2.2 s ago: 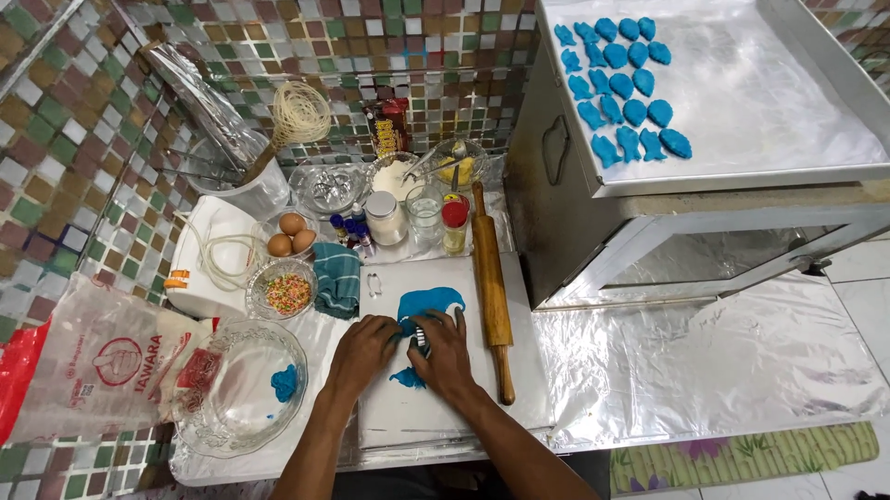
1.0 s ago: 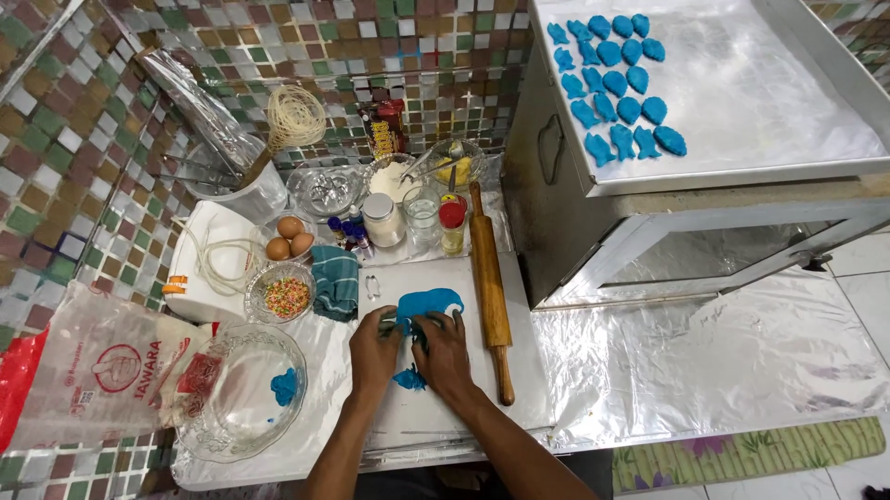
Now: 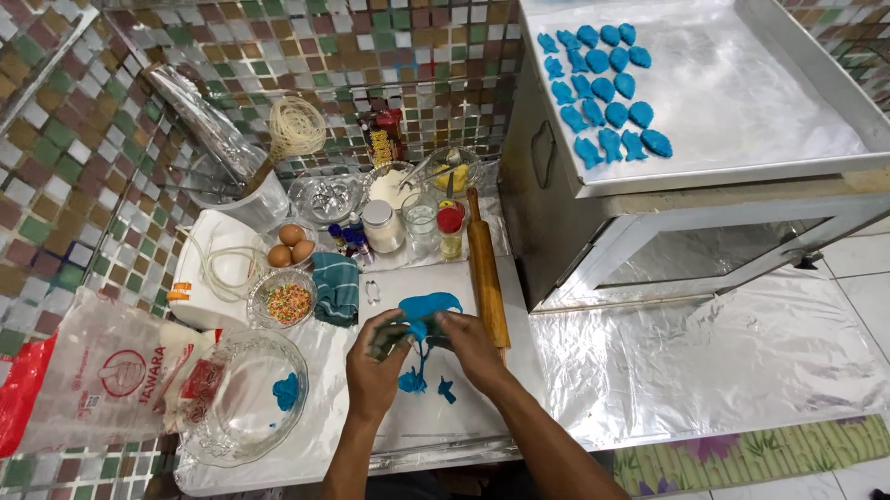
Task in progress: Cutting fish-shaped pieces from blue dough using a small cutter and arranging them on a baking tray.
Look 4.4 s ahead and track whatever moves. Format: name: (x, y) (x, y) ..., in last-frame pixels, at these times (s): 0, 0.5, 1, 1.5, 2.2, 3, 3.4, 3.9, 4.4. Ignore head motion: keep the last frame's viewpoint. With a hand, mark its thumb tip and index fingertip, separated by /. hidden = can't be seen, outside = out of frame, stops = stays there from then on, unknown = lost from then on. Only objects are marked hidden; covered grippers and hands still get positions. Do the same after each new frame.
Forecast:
blue cut dough piece: (419, 329) (460, 318) (579, 273) (696, 77) (658, 71) (648, 74) (649, 79) stops
left hand: (412, 340)/(399, 312) (429, 338)/(417, 309) (391, 327)/(387, 308) (386, 336)/(385, 317) stops
right hand: (438, 314)/(420, 324) (465, 323)/(460, 311) (592, 280)/(580, 261) (703, 71)/(701, 54) (674, 60)/(666, 53) (661, 67)/(659, 55) (664, 69)/(667, 56) (658, 75)/(663, 54) (670, 63)/(680, 38)

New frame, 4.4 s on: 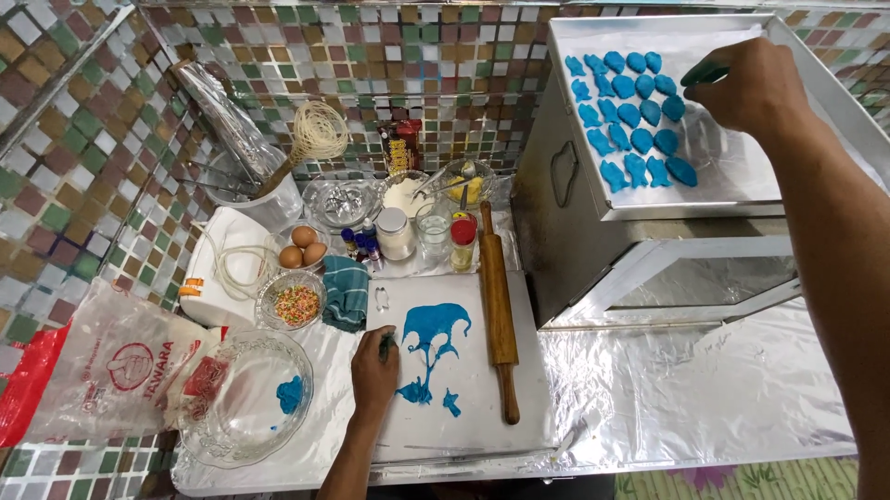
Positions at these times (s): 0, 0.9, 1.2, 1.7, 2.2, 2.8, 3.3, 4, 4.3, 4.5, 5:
left hand: (392, 345)/(393, 328) (390, 344)/(393, 327) (393, 348)/(395, 331) (396, 336)/(396, 321) (398, 336)/(404, 319) (398, 337)/(404, 323) (397, 337)/(403, 323) (397, 336)/(403, 323) (401, 336)/(405, 323) (409, 340)/(413, 327) (411, 342)/(417, 331)
right hand: (690, 92)/(701, 69) (722, 42)/(737, 23) (667, 164)/(660, 149) (471, 346)/(466, 334) (433, 361)/(431, 343) (427, 340)/(437, 325) (410, 336)/(438, 316) (409, 334)/(440, 318) (439, 316)/(439, 311) (437, 326)/(434, 318) (435, 327)/(429, 319)

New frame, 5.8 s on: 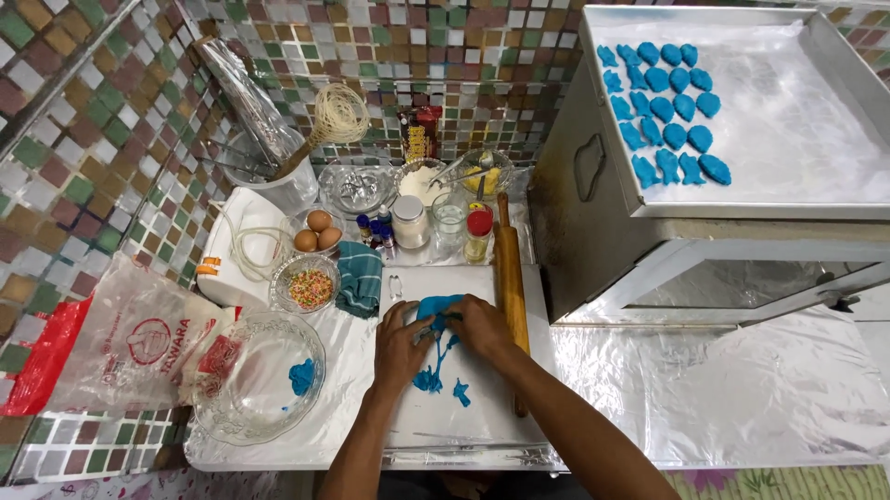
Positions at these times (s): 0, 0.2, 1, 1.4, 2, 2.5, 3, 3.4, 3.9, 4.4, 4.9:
right hand: (449, 322)/(442, 322) (445, 321)/(443, 321) (449, 321)/(441, 319) (449, 321)/(443, 318) (447, 323)/(442, 322) (450, 321)/(445, 325) (447, 324)/(443, 326) (448, 322)/(443, 318) (449, 322)/(444, 319) (461, 307)/(453, 302) (470, 316)/(461, 307)

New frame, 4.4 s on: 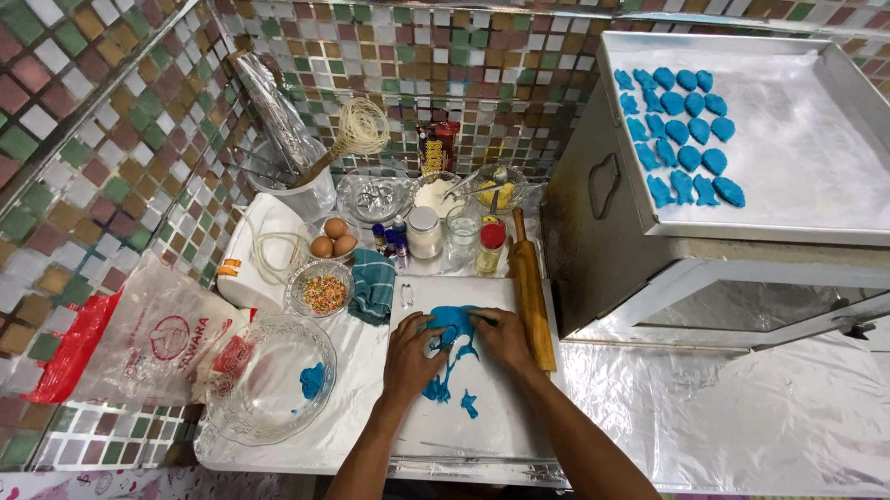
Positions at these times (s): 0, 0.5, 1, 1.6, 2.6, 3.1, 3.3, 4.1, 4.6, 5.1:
small metal cookie cutter: (442, 335) (441, 335) (447, 331) hidden hidden hidden hidden (423, 336) (433, 336) (443, 332)
left hand: (446, 347)/(445, 330) (433, 337)/(440, 321) (444, 341)/(456, 324) (446, 326)/(443, 333) (449, 341)/(443, 330) (446, 347)/(455, 327) (447, 346)/(458, 324) (422, 351)/(425, 324) (432, 339)/(441, 328) (443, 342)/(444, 333)

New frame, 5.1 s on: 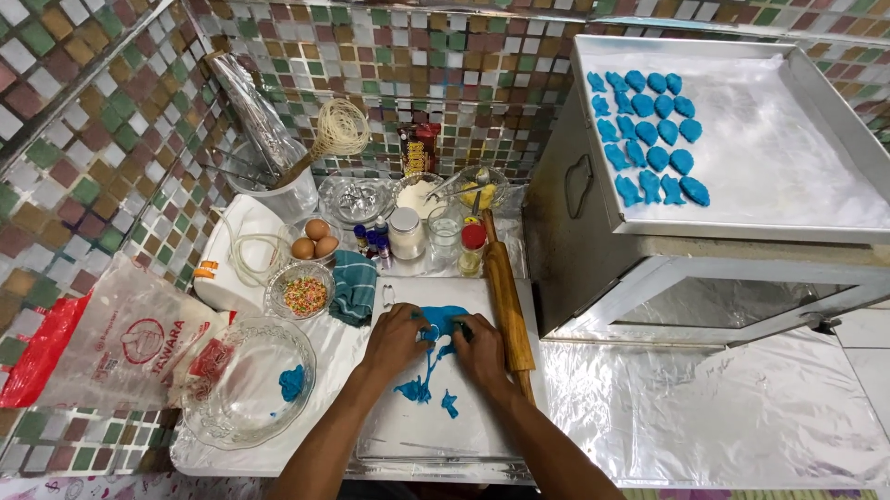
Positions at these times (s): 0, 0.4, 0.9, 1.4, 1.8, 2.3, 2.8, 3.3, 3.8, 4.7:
small metal cookie cutter: (424, 332) (427, 332) (424, 332) hidden hidden hidden (434, 320) (450, 326) (457, 341) (480, 350)
blue cut dough piece: (430, 333) (430, 333) (430, 333) hidden hidden hidden (447, 317) (457, 326) (469, 351) (499, 351)
left hand: (425, 342)/(426, 333) (421, 354)/(433, 351) (423, 345)/(422, 337) (426, 338)/(429, 333) (426, 344)/(431, 331) (428, 334)/(432, 326) (434, 318)/(444, 298) (446, 339)/(452, 304) (458, 357)/(474, 317) (496, 360)/(506, 347)
right hand: (459, 329)/(451, 323) (459, 329)/(452, 322) (459, 329)/(452, 322) (460, 329)/(452, 322) (459, 330)/(451, 321) (458, 330)/(452, 322) (456, 329)/(452, 325) (474, 323)/(465, 312) (487, 355)/(475, 345) (517, 360)/(505, 335)

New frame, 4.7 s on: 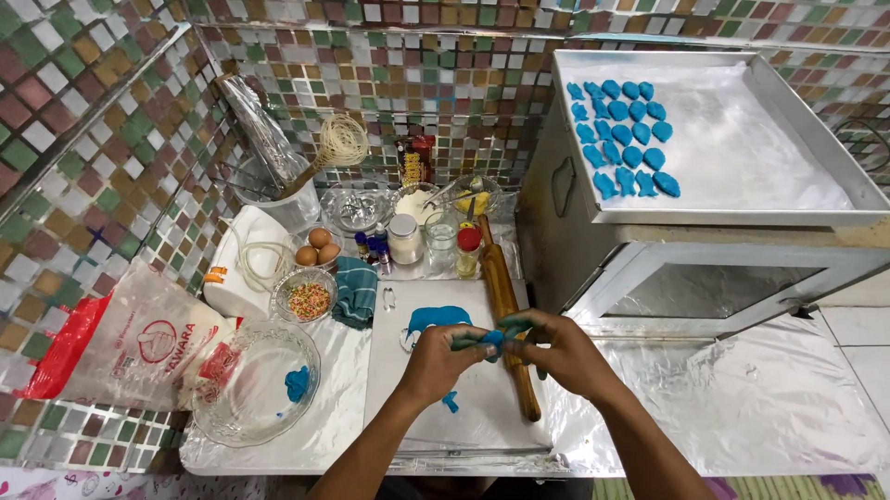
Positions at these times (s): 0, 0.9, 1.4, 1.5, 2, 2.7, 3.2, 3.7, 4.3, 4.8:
blue cut dough piece: (494, 339) (647, 269) (723, 101) (706, 110) (681, 130) (682, 142) (678, 145) (674, 150) stops
left hand: (491, 349)/(500, 336) (423, 324)/(419, 311) (392, 320)/(387, 310) (390, 319)/(386, 310) (392, 322)/(388, 311) (397, 327)/(393, 316) stops
right hand: (510, 346)/(498, 323) (664, 277)/(663, 254) (745, 91)/(736, 83) (728, 105)/(725, 89) (693, 120)/(681, 124) (688, 132)/(681, 128) (686, 134)/(678, 133) (683, 139)/(678, 136) (672, 149)/(682, 136) (681, 147)/(681, 137)

